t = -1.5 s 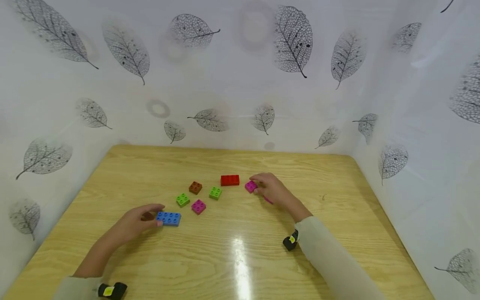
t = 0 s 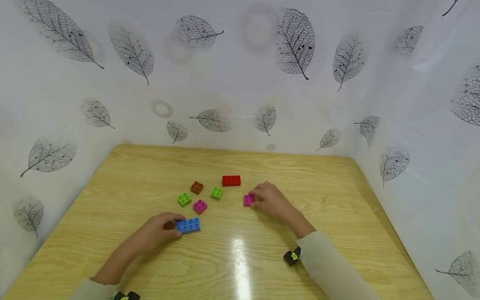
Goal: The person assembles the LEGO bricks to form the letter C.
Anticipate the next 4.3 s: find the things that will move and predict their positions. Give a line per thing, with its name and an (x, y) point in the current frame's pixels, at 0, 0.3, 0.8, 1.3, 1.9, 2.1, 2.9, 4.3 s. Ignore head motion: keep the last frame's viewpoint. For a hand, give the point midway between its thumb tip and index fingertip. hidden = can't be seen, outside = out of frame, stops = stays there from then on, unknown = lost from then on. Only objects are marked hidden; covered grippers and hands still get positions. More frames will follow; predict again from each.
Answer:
long blue LEGO brick: (188, 225) (196, 226) (209, 228) (224, 228) (234, 226) stops
square pink LEGO brick: (249, 200) (248, 204) (250, 213) (252, 221) (252, 220) (252, 222) stops
left hand: (183, 226) (190, 227) (205, 228) (220, 228) (229, 226) (233, 225) (233, 225) (222, 221)
right hand: (249, 201) (248, 205) (251, 214) (253, 222) (252, 223) (251, 224) (248, 225) (246, 225)

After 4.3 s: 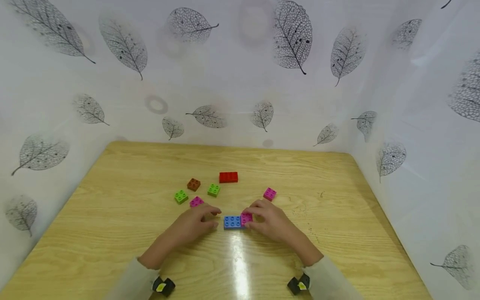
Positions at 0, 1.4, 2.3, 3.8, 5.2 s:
square lime green LEGO brick: (181, 196) (181, 196) (191, 204) (224, 221) (223, 220)
left hand: (219, 218) (180, 195) (191, 205) (225, 220) (225, 220)

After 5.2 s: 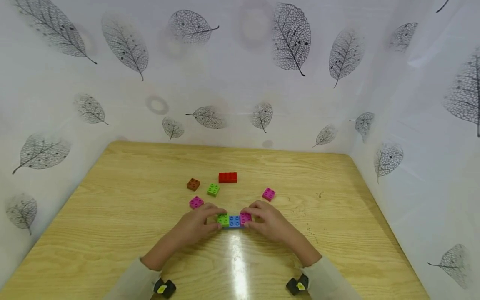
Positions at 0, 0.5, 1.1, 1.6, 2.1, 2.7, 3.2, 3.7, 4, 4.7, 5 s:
square pink LEGO brick: (197, 203) (196, 202) (196, 202) (196, 202) (199, 203) (215, 209) (218, 214) (222, 216) stops
left hand: (224, 220) (210, 209) (196, 201) (196, 202) (199, 201) (216, 210) (220, 215) (222, 216) stops

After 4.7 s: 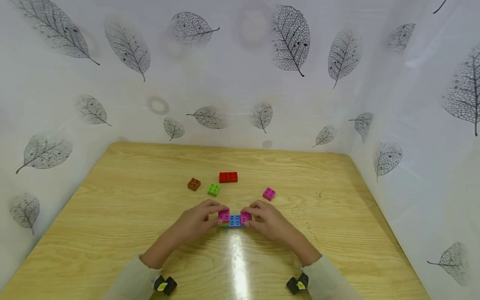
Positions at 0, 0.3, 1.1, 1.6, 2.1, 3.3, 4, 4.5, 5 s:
square brown LEGO brick: (193, 184) (193, 184) (193, 184) (193, 184) (194, 184) (195, 189) (210, 198) (218, 205) (223, 211)
left hand: (225, 216) (225, 214) (198, 187) (194, 182) (194, 181) (193, 188) (210, 199) (219, 205) (225, 212)

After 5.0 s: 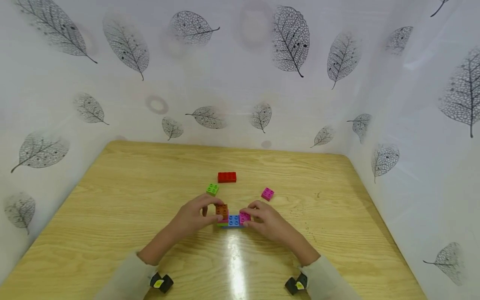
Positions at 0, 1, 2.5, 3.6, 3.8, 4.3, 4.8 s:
square lime green LEGO brick: (212, 189) (212, 189) (212, 189) (212, 190) (212, 191) (214, 194) (219, 200)
left hand: (224, 212) (225, 213) (212, 188) (212, 190) (213, 192) (214, 193) (219, 201)

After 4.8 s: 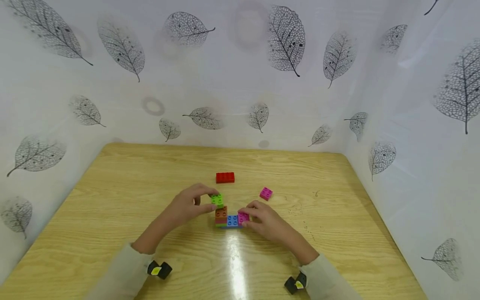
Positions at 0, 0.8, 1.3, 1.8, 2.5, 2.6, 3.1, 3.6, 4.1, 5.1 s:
square lime green LEGO brick: (217, 201) (221, 207) stops
left hand: (217, 201) (222, 209) stops
right hand: (240, 219) (240, 219) (240, 219) (240, 219) (240, 219) (240, 219) (232, 210) (223, 209) stops

